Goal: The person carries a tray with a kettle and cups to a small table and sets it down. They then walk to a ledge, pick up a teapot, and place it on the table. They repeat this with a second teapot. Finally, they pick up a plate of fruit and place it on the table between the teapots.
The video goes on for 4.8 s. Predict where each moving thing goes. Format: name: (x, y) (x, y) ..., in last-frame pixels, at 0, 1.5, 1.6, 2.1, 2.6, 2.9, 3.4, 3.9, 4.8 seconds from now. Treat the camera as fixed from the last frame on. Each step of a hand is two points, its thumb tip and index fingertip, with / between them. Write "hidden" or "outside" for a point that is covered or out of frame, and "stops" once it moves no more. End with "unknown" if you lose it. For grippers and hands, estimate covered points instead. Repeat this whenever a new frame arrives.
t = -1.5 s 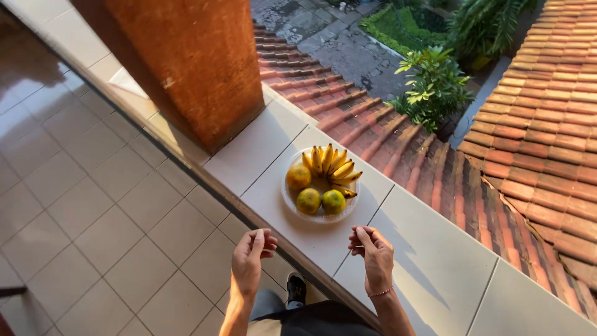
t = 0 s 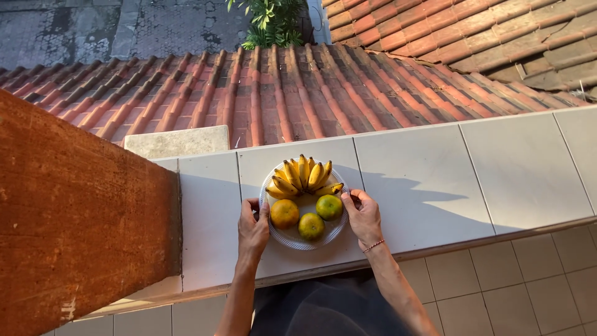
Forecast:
white plate of bananas and oranges: (304, 205) (539, 307) (569, 325) outside outside outside outside outside outside
left hand: (264, 201)/(263, 205) (512, 261)/(515, 262) (542, 275)/(543, 274) outside outside outside outside outside outside
right hand: (343, 194)/(340, 192) outside/(589, 315) outside outside outside outside outside outside outside

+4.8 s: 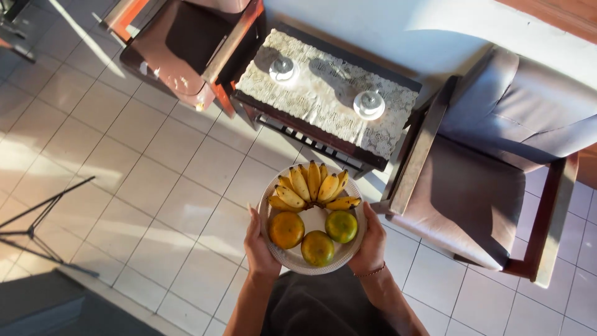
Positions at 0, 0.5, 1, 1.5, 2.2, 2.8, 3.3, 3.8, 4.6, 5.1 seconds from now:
white plate of bananas and oranges: (312, 219) (308, 125) (305, 64) (319, 66) (326, 79) (327, 81) stops
left hand: (251, 212)/(270, 198) (262, 105)/(279, 105) (281, 42)/(287, 43) (298, 50)/(297, 47) (309, 70)/(309, 64) (310, 74)/(310, 68) (310, 74)/(310, 69) (309, 77)/(307, 72) (309, 74)/(309, 72) (307, 82)/(305, 75)
right hand: (367, 205)/(343, 198) (354, 116)/(337, 115) (342, 66)/(340, 64) (346, 70)/(348, 75) (346, 83)/(347, 85) (346, 85)/(347, 85) (343, 89)/(349, 88) stops

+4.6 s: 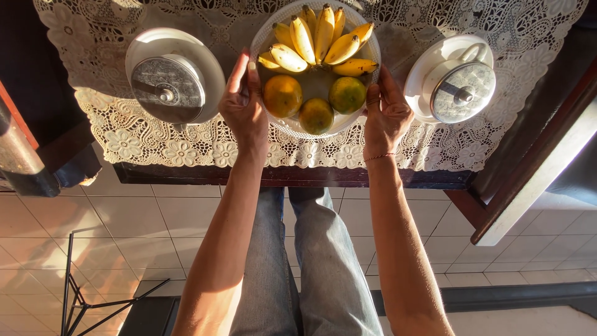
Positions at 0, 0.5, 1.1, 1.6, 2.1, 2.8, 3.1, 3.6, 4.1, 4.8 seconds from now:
white metal-lidded teapot on saucer: (451, 81) (451, 81) (451, 81) (451, 81) (444, 84) (444, 93) (446, 95) stops
left hand: (255, 71)/(248, 54) (256, 76)/(241, 60) (248, 91)/(238, 75) (336, 172)/(334, 163) (406, 110)/(403, 99) (410, 120)/(409, 107) (413, 122)/(411, 108) (403, 130)/(405, 119) (260, 179)/(266, 167) (137, 110)/(135, 96)
right hand: (370, 83)/(381, 65) (372, 86)/(382, 67) (415, 130)/(414, 122) (465, 131)/(461, 122) (482, 107)/(489, 90) (482, 114)/(488, 98) (483, 116)/(489, 99) (487, 125)/(488, 107) (336, 179)/(334, 171) (212, 108)/(220, 85)

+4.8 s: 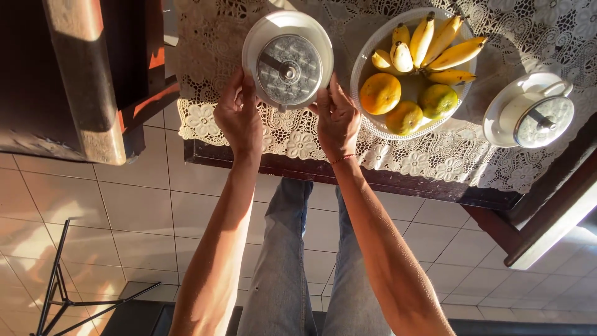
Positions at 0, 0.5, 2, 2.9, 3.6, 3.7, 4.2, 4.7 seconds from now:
white plate of bananas and oranges: (415, 75) (415, 75) (416, 87) (424, 91) (431, 93) stops
white metal-lidded teapot on saucer: (287, 62) (288, 58) (299, 73) stops
left hand: (250, 79)/(247, 66) (249, 77)/(249, 64) (368, 116)/(359, 100) (374, 117)/(366, 101) (388, 145)/(375, 130) (390, 168)/(375, 149) (432, 303)/(424, 276) (426, 268)/(426, 248)
right hand: (321, 89)/(329, 69) (322, 86)/(329, 64) (444, 128)/(442, 118) (448, 128)/(442, 121) (465, 169)/(450, 158) (481, 190)/(464, 176) outside outside

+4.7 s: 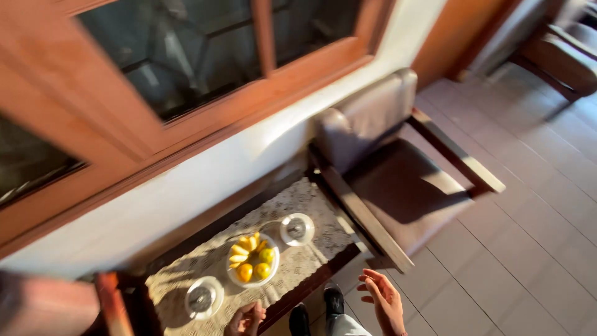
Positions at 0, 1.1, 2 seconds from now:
left hand: (258, 312)/(258, 306) (567, 309)/(563, 306) outside
right hand: (368, 282)/(363, 273) outside outside

